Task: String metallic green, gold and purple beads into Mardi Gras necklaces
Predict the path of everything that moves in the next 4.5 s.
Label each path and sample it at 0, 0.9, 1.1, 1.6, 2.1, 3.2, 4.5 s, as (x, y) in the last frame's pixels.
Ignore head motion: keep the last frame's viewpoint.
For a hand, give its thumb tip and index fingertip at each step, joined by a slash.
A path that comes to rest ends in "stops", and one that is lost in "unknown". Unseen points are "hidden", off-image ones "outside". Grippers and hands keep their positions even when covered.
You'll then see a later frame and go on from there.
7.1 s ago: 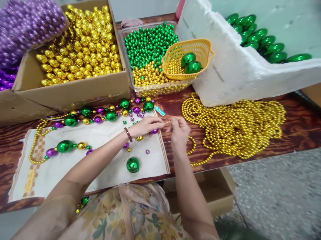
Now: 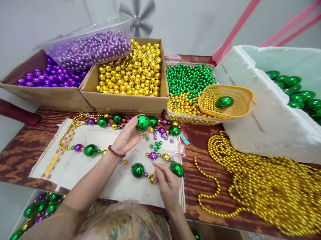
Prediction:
long beading needle with thread: (153, 157) (151, 160) (151, 158) (149, 155) (159, 162) (154, 149) (159, 159)
large metallic green bead: (142, 123) (141, 124) (143, 127) (145, 135) (159, 152) (158, 158) (153, 153)
small light purple bead: hidden hidden hidden hidden hidden (145, 130) (150, 142)
left hand: (138, 116)/(144, 116) (137, 117)/(142, 118) (141, 122)/(144, 118) (146, 134)/(146, 127) (156, 154)/(157, 141) (145, 127)/(149, 126) (151, 137)/(153, 140)
right hand: (157, 167)/(152, 165) (154, 168)/(149, 165) (153, 166)/(149, 164) (154, 164)/(148, 161) (158, 162)/(154, 163) (162, 170)/(159, 171) (154, 162)/(157, 153)

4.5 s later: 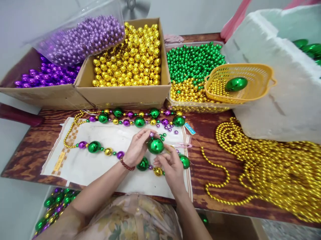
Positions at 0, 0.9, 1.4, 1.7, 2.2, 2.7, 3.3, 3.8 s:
long beading needle with thread: (162, 152) (185, 117) (194, 94) (211, 59) (240, 55) (203, 60) (161, 65) (146, 86)
large metallic green bead: (156, 146) (151, 147) (143, 145) (145, 147) (143, 145) (147, 154) stops
small light purple bead: (151, 135) (165, 128) hidden hidden hidden hidden hidden hidden
left hand: (152, 130)/(155, 133) (165, 132)/(164, 136) (152, 134)/(153, 136) (153, 135)/(154, 138) (151, 136)/(151, 137) (147, 136)/(148, 138) (140, 124)/(143, 120) (134, 117)/(139, 113)
right hand: (158, 155)/(160, 146) (173, 119)/(172, 122) (193, 104)/(187, 113) (210, 87)/(202, 100) (239, 69)/(223, 87) unknown

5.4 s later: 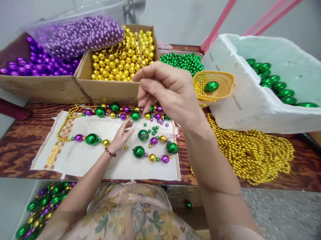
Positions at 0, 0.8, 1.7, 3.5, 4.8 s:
long beading needle with thread: (140, 56) hidden outside (158, 122) (146, 121)
left hand: (135, 129)/(132, 118) (146, 131)/(145, 130) (144, 132)/(146, 134) (151, 77)/(151, 74) (142, 104)/(144, 99)

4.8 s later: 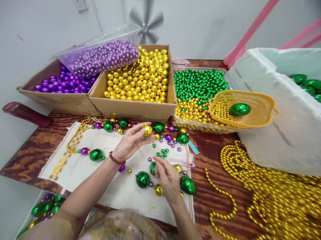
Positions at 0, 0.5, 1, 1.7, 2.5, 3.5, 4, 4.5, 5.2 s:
long beading needle with thread: (152, 146) (178, 142) (176, 149) (147, 150) (142, 150) (142, 135) (140, 135) (138, 134) (136, 141)
medium metallic gold bead: (148, 131) (176, 156) (173, 161) (153, 162) (147, 160) (144, 148) (142, 148) (139, 148) (141, 156)
small metallic green bead: hidden hidden hidden (135, 132) (132, 131) (143, 140) (141, 140) (139, 140) (138, 147)
medium metallic purple bead: hidden hidden hidden hidden hidden hidden hidden (87, 85) (126, 121)
left hand: (146, 130)/(150, 123) (143, 141)/(145, 137) (154, 148)/(157, 150) (134, 130)/(138, 128) (130, 128)/(131, 129) (101, 108)/(104, 108) (90, 90)/(88, 87) (83, 82)/(88, 78) (123, 118)/(127, 117)
right hand: (157, 162)/(151, 159) (172, 165)/(168, 166) (170, 168)/(167, 170) (158, 172)/(153, 173) (152, 170)/(148, 172) (143, 155)/(143, 159) unknown

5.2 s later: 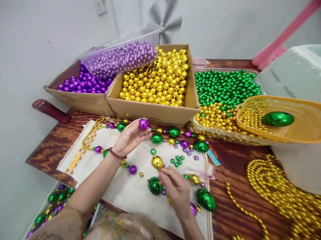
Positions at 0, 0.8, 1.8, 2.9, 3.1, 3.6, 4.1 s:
medium metallic gold bead: (157, 162) (156, 161) (155, 162) (154, 161) (153, 161) (155, 161) (172, 174)
medium metallic purple bead: (143, 125) (144, 126) (142, 128) (146, 137) (146, 137) (153, 144) (167, 161)
left hand: (141, 121)/(144, 120) (143, 123)/(145, 120) (140, 126)/(142, 125) (146, 137)/(146, 130) (146, 138)/(147, 132) (154, 144)/(153, 137) (201, 141)/(203, 139)
right hand: (162, 173)/(157, 174) (160, 171)/(156, 172) (160, 172)/(155, 172) (157, 170)/(153, 171) (157, 170)/(152, 170) (158, 168)/(156, 170) (177, 177)/(172, 180)

